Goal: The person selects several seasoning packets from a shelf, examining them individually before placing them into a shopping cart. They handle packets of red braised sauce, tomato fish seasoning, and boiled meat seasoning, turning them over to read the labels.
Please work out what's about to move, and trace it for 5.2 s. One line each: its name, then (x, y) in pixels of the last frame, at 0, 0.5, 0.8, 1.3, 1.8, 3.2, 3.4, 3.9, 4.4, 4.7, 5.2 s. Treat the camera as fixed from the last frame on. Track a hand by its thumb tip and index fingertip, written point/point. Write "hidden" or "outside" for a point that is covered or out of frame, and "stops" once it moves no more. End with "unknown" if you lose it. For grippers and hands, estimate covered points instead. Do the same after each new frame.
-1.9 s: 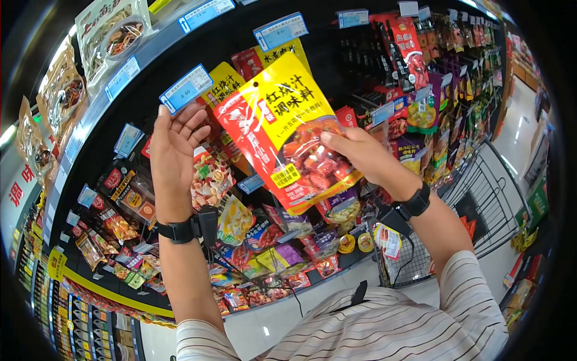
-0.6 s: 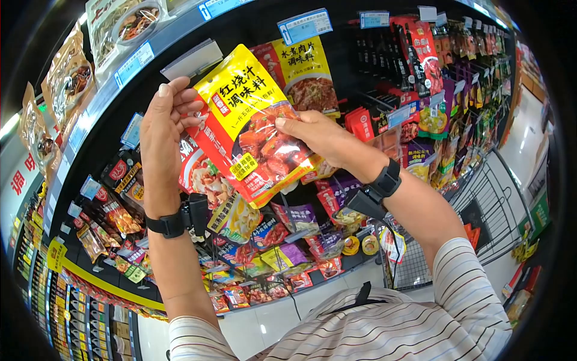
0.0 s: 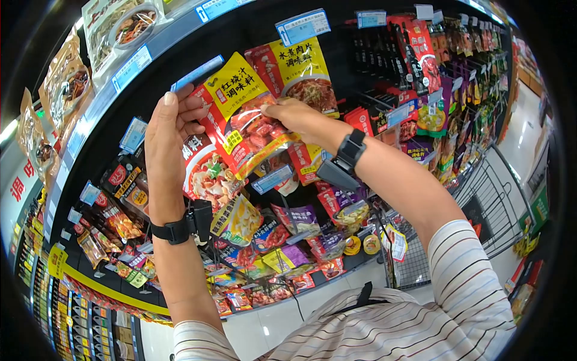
yellow and red braised sauce packet: (394, 242) (394, 242) (394, 242) (394, 242) (394, 242) (407, 230) (419, 224) (435, 197) (398, 191) (355, 181) (315, 138)
left hand: (168, 95)/(191, 89) (177, 107)/(195, 101) (183, 114)/(198, 107) (216, 163)/(221, 147) (346, 248)/(345, 256) (365, 264)/(365, 270) (376, 248)/(376, 252) (416, 210)/(407, 196) (374, 201)/(373, 190) (330, 196)/(328, 181) (187, 111)/(199, 100)
right hand: (262, 108)/(260, 118) (265, 118)/(277, 112) (258, 122)/(277, 117) (297, 122)/(302, 125) (416, 195)/(411, 199) (412, 227)/(410, 231) (431, 214)/(428, 216) (464, 176)/(458, 178) (439, 170)/(418, 165) (395, 187)/(378, 185) (354, 137)/(338, 137)

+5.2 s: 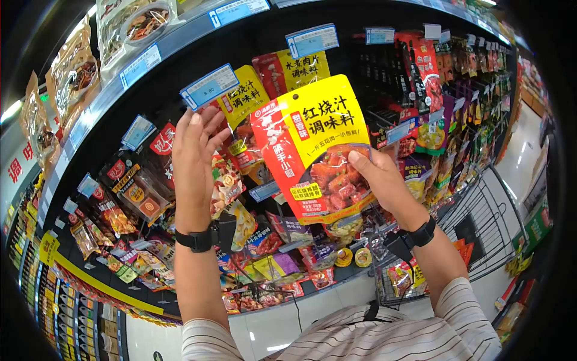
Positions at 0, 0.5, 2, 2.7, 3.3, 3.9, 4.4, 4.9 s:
yellow and red braised sauce packet: (316, 151) (267, 135) (249, 122) (242, 128) stops
yellow and red boiled meat seasoning packet: (403, 276) (403, 276) (403, 276) (403, 276) (403, 276) (403, 276) (406, 275) (409, 263)
blue hinged price tag: (209, 87) (202, 76) (210, 85) stops
left hand: (192, 115)/(205, 104) (173, 101)/(191, 93) (190, 113)/(197, 101) (252, 191)/(253, 174) (368, 272)/(368, 275) (384, 277)/(382, 281) (390, 274)/(389, 278) (389, 271)/(387, 275)
right hand: (353, 154)/(338, 152) (305, 133)/(291, 133) (266, 118)/(270, 120) (303, 143)/(315, 141) (438, 195)/(434, 201) (429, 267)/(427, 269) (422, 276)/(421, 279) (422, 258)/(420, 260)

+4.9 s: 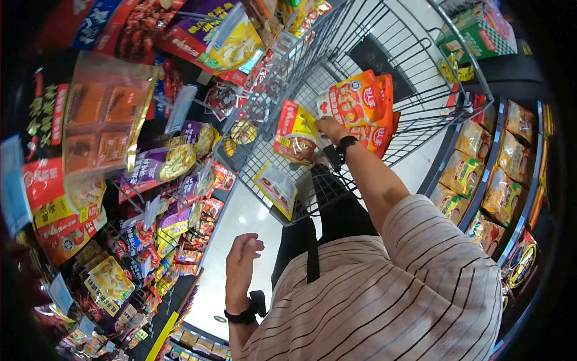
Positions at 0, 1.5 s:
yellow and red boiled meat seasoning packet: (298, 134) outside

